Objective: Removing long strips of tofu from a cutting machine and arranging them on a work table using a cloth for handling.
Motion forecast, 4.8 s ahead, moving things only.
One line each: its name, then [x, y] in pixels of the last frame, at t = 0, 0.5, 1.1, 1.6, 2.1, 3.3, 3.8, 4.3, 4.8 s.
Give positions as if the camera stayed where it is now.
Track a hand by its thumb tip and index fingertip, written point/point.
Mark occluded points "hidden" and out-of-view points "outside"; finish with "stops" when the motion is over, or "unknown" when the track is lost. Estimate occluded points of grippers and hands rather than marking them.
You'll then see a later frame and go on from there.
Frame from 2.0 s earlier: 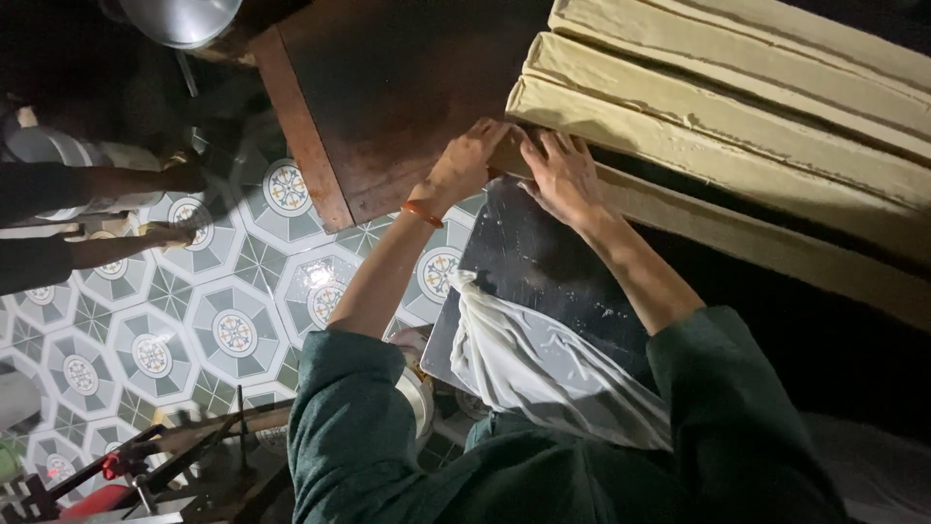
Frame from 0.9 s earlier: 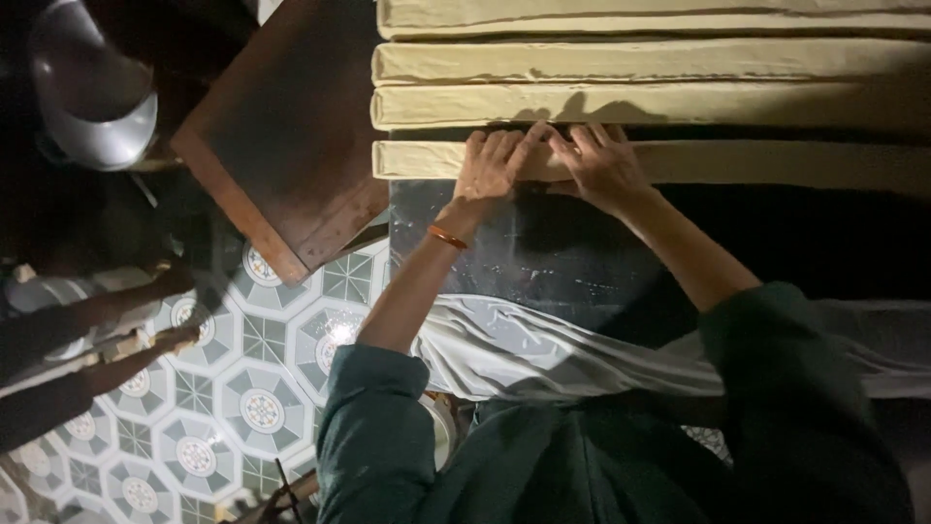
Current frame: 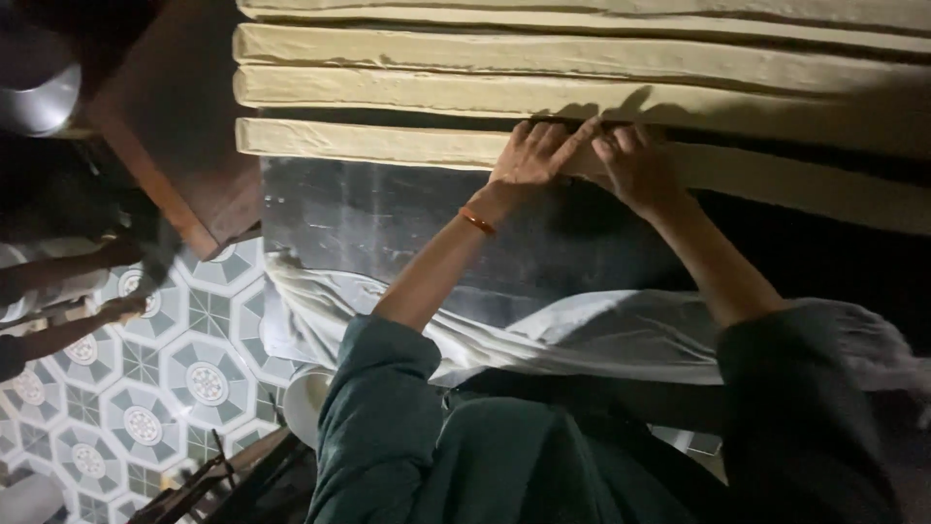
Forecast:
long tofu strip: [626, 160] [660, 179] [676, 173] [696, 179] [648, 157] [553, 153] [595, 156] [648, 160] [677, 169]
left hand: [576, 169]/[595, 121] [694, 186]/[693, 146] [799, 219]/[870, 163] [897, 256]/outside [556, 226]/[537, 174] [388, 151]/[374, 110] [468, 173]/[463, 117] [562, 181]/[585, 135] [693, 178]/[690, 158]
right hand: [589, 175]/[588, 127] [676, 186]/[711, 125] [829, 214]/[870, 163] outside outside [412, 167]/[381, 118] [463, 171]/[460, 121] [581, 175]/[590, 130] [704, 179]/[709, 147]

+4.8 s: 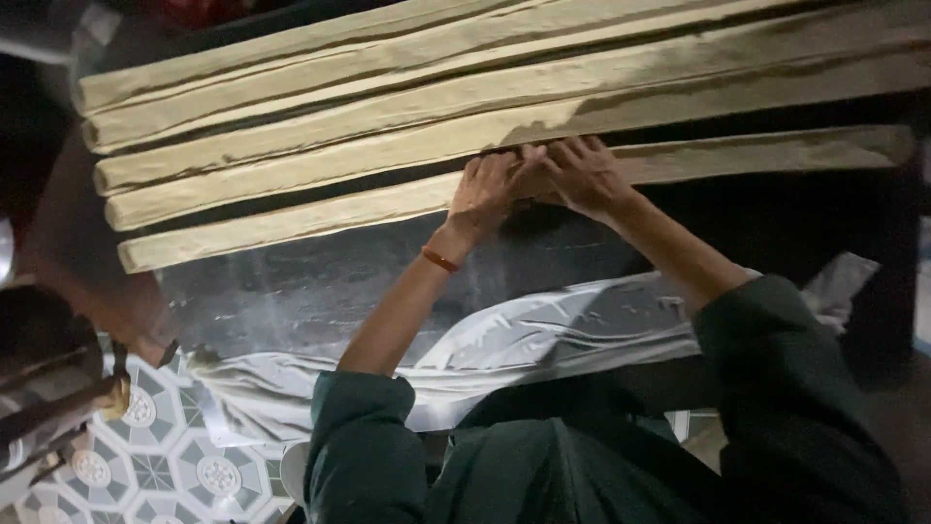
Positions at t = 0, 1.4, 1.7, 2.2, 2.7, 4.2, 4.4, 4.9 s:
long tofu strip: [516, 180] [534, 177] [540, 178] [545, 179] [549, 170] [538, 183] stops
left hand: [532, 185]/[529, 166] [754, 184]/[807, 138] [780, 176]/[866, 122] [618, 229]/[624, 190] [541, 183]/[529, 157] [761, 157]/[782, 138] [786, 159]/[802, 142] [822, 162]/[881, 125]
right hand: [543, 183]/[529, 157] [814, 180]/[853, 118] [859, 171]/[890, 96] [731, 195]/[760, 140] [562, 200]/[545, 155] [771, 172]/[792, 130] [804, 160]/[830, 131] [867, 166]/[885, 114]

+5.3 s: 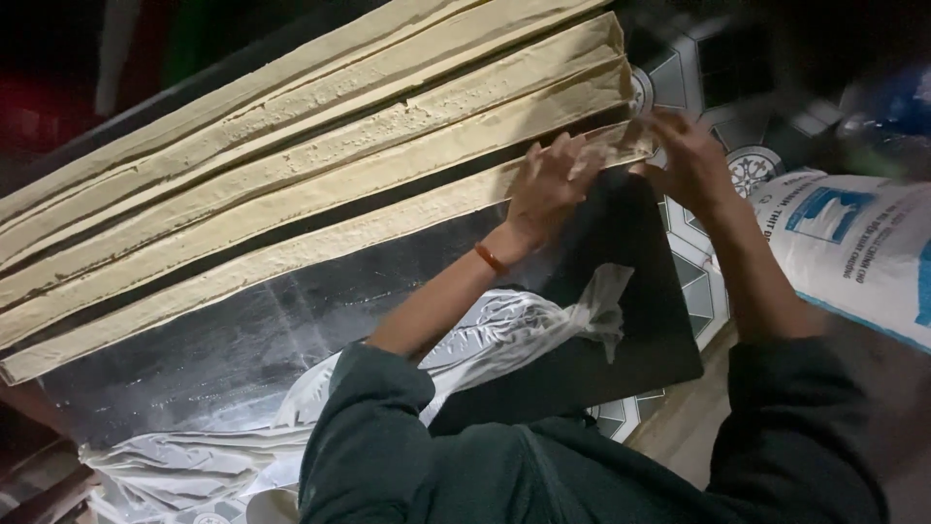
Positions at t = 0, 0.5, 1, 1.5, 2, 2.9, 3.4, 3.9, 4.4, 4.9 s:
long tofu strip: [342, 237] [314, 226] [314, 226] [314, 226] [314, 226] hidden hidden hidden hidden hidden
white cheesecloth: [436, 361] [407, 356] [317, 360] [307, 357] [236, 346] hidden hidden hidden hidden hidden
left hand: [592, 181]/[605, 156] [341, 317]/[335, 299] [284, 426]/[284, 421] [246, 507]/[225, 504] outside outside outside outside outside outside
right hand: [632, 167]/[634, 115] [625, 293]/[635, 280] [371, 418]/[353, 369] [277, 429]/[272, 410] [194, 436]/[159, 445] outside/[133, 512] [49, 458]/[53, 438] outside outside outside

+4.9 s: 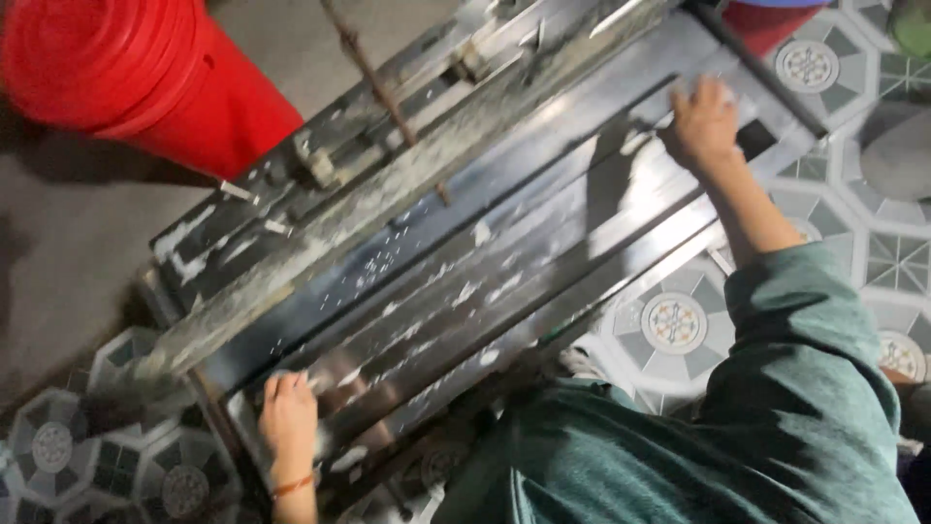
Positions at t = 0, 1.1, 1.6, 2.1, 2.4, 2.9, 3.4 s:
long steel press bar: [495, 269] [545, 251] [519, 287] stops
metal clamp screw handle: [403, 481] [403, 481] [403, 481] [380, 461] [376, 469] stops
metal clamp screw handle: [721, 250] [721, 250] [721, 250] [721, 250] [716, 241] [728, 236] [733, 229]
left hand: [301, 376]/[299, 378] [306, 395]/[301, 399] [337, 481]/[352, 477] [353, 481]/[387, 471] [362, 485]/[376, 481] [365, 477]/[353, 486] [366, 478]/[380, 483]
right hand: [656, 131]/[674, 87] [682, 145]/[693, 142] unknown

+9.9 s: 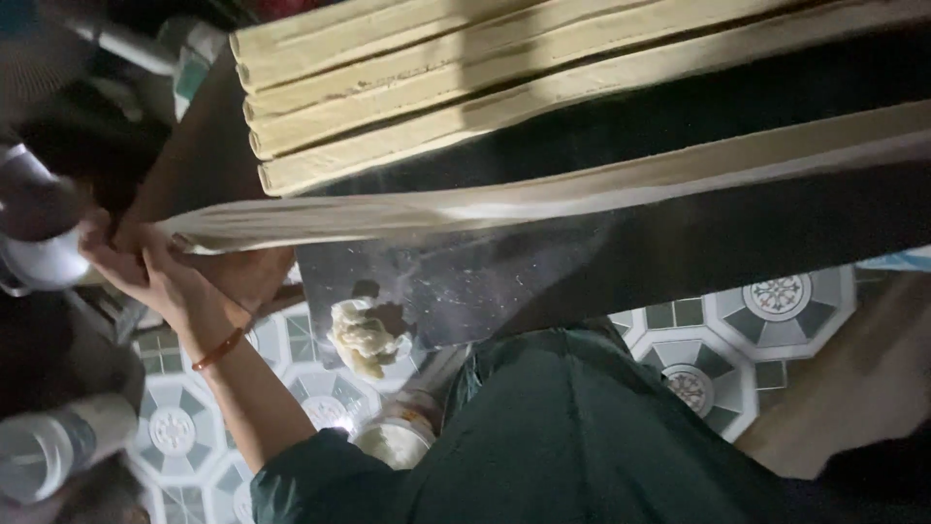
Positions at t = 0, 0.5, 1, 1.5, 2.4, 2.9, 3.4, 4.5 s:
long tofu strip: [567, 196] [591, 187] [572, 183] [572, 177] [584, 178] stops
white cheesecloth: [567, 199] [595, 180] [549, 177] [511, 190] [415, 234] [491, 209] [589, 193] [635, 178]
left hand: [154, 242]/[115, 221] [270, 260]/[281, 252] [331, 259]/[322, 236] [320, 262]/[322, 263] [318, 304]/[319, 299] [323, 318]/[324, 315] [304, 317]/[302, 313] [606, 228]/[598, 222]

